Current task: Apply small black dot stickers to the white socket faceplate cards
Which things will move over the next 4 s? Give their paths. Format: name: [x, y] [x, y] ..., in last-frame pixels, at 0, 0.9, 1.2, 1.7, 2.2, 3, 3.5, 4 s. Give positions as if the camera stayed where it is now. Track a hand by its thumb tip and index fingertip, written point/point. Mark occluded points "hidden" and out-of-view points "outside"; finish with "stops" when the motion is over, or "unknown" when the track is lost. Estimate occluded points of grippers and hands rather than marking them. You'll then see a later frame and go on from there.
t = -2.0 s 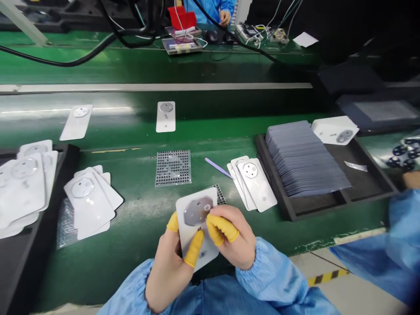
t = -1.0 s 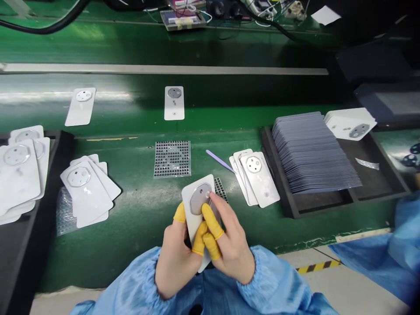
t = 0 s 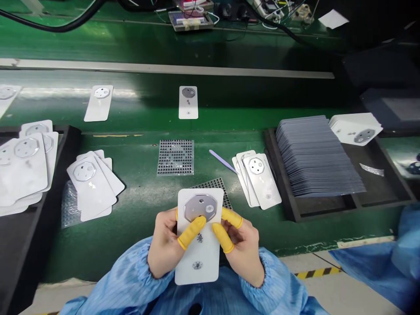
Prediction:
white faceplate card: [199, 234] [201, 222] [199, 220] [156, 212] [168, 213] [177, 215] [177, 215] [171, 212]
purple tweezers: [222, 161] [222, 161] [222, 161] [216, 157] [165, 198] [171, 202] [174, 201] [196, 165]
left hand: [208, 223]/[208, 224] [207, 209]/[206, 200] [207, 210]/[203, 198] [164, 202]/[159, 186] [154, 214]/[154, 202] [154, 217]/[158, 216] [151, 223]/[156, 225] [155, 217]/[160, 215]
right hand: [215, 227]/[212, 215] [218, 222]/[217, 209] [215, 224]/[212, 210] [222, 166]/[220, 158] [187, 204]/[168, 197] [177, 208]/[169, 208] [179, 206]/[174, 208] [204, 171]/[195, 165]

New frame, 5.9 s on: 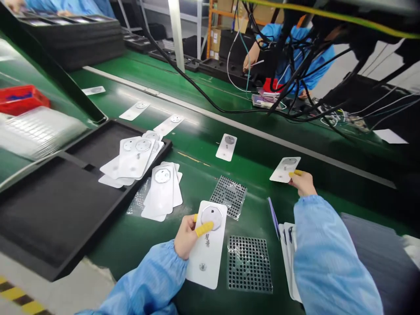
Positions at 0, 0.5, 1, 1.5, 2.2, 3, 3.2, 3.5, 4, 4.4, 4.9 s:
white faceplate card: [207, 244] [178, 246] [192, 239] [225, 256] [223, 285] [240, 272] [237, 268] [239, 266] [243, 292] [245, 298] [241, 294]
white faceplate card: [285, 170] [170, 186] stops
sheet of black dot stickers: [249, 263] [249, 263] [242, 258] [259, 266] [249, 247] [249, 243] stops
left hand: [218, 224]/[215, 227] [189, 243]/[181, 230] [211, 234]/[209, 220] [244, 262]/[240, 246] [240, 266]/[243, 261] [243, 278]/[253, 270] [240, 276]/[252, 257] [238, 275]/[253, 262] [248, 284]/[254, 263] [258, 278]/[265, 268] [254, 274]/[261, 272]
right hand: [281, 165]/[282, 167] [183, 191]/[185, 186] [254, 254]/[253, 249] [265, 252]/[260, 245] [248, 262]/[243, 255] [261, 277]/[249, 266] [254, 288]/[246, 266] [253, 290]/[250, 262] [265, 294]/[261, 263] [266, 275]/[271, 265] [261, 285]/[273, 269]

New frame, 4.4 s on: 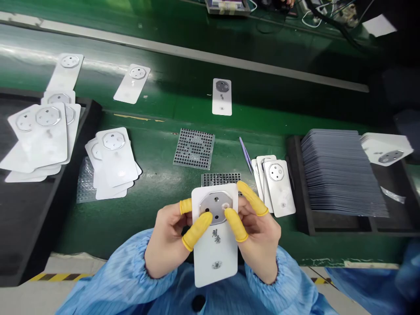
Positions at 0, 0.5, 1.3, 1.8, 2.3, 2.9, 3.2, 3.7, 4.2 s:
white faceplate card: [215, 234] [211, 231] [171, 211] [171, 205] [174, 205] [177, 206] [172, 205] [176, 205] [176, 207]
purple tweezers: [245, 154] [245, 154] [246, 147] [189, 191] [189, 190] [188, 192] [187, 188] [188, 190] [187, 187]
left hand: [214, 220]/[220, 210] [209, 218]/[216, 214] [179, 193]/[178, 188] [167, 205]/[169, 198] [168, 207]/[172, 201] [167, 211]/[171, 210] [167, 207]/[171, 202] [167, 209]/[171, 202] [166, 211]/[169, 210]
right hand: [227, 213]/[230, 203] [224, 222]/[230, 207] [247, 148]/[246, 146] [198, 198]/[180, 190] [190, 197]/[177, 187] [188, 199]/[178, 192] [192, 193]/[180, 192] [191, 197]/[183, 195] [193, 193]/[180, 196]

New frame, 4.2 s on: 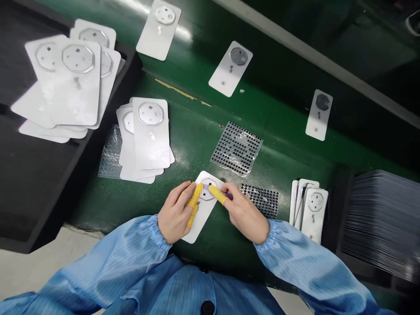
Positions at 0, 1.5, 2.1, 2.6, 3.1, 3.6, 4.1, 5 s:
white faceplate card: [200, 207] hidden outside [365, 249] stops
white faceplate card: [319, 115] [319, 115] [319, 115] [319, 115] [382, 128] [218, 167] [67, 85] [13, 80]
white faceplate card: [230, 68] [230, 68] [230, 68] [230, 68] [230, 68] [230, 68] [282, 88] hidden
purple tweezers: [222, 192] [293, 172] stops
right hand: [228, 202]/[211, 200] outside [388, 275]/[385, 256] [349, 186]/[346, 177] [353, 130]/[359, 129] [223, 185]/[224, 164] [262, 111]/[272, 100] unknown

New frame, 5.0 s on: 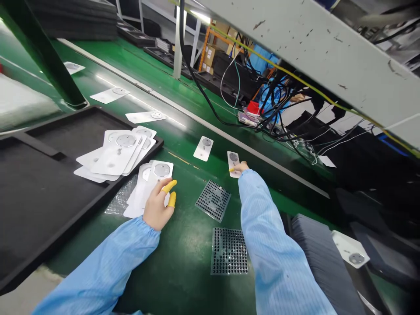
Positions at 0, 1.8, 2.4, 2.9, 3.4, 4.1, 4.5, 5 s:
white faceplate card: hidden [132, 138] [126, 145] [121, 147] [125, 143] stops
white faceplate card: [203, 148] [203, 148] [203, 148] [203, 148] [203, 148] [226, 161] [223, 165] [170, 204]
stack of white faceplate cards: [117, 155] [122, 150] [125, 149] [121, 152] [125, 147] [122, 152] stops
sheet of black dot stickers: [229, 251] [229, 251] [229, 251] [229, 251] [229, 251] [229, 251] [229, 251] [240, 242]
left hand: [172, 193]/[175, 182] [134, 132]/[130, 130] [140, 155]/[120, 134] [125, 151]/[102, 129] [125, 160]/[120, 144] [133, 166]/[117, 137] [189, 187]/[181, 169] [166, 199]/[140, 173]

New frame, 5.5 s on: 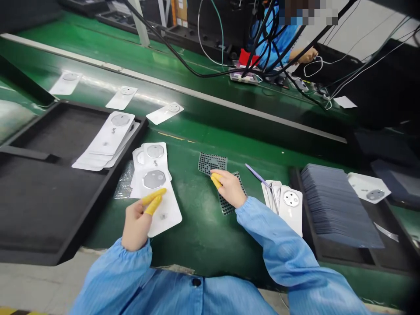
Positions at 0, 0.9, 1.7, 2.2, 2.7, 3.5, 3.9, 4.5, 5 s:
white faceplate card: [159, 201] [178, 211] [196, 225] [184, 226] [198, 214] [212, 219] [213, 217] [199, 221] [188, 212]
sheet of black dot stickers: [231, 194] [195, 197] [212, 215] [210, 223] [221, 220] [221, 220] [221, 220] [221, 220] [228, 223]
sheet of black dot stickers: [213, 164] [229, 183] stops
left hand: [163, 198]/[163, 191] [189, 215]/[188, 209] [195, 235]/[202, 234] [189, 233]/[193, 224] [204, 220]/[178, 187] [215, 237]/[210, 208] [213, 235]/[221, 217] [202, 209]/[197, 207] [187, 203]/[186, 196]
right hand: [215, 180]/[207, 178] [210, 199]/[204, 188] [209, 226]/[204, 220] [210, 219]/[208, 221] [220, 210]/[217, 209] [225, 233]/[223, 215] [221, 234]/[219, 211] [226, 219]/[230, 198] [234, 216]/[235, 206]

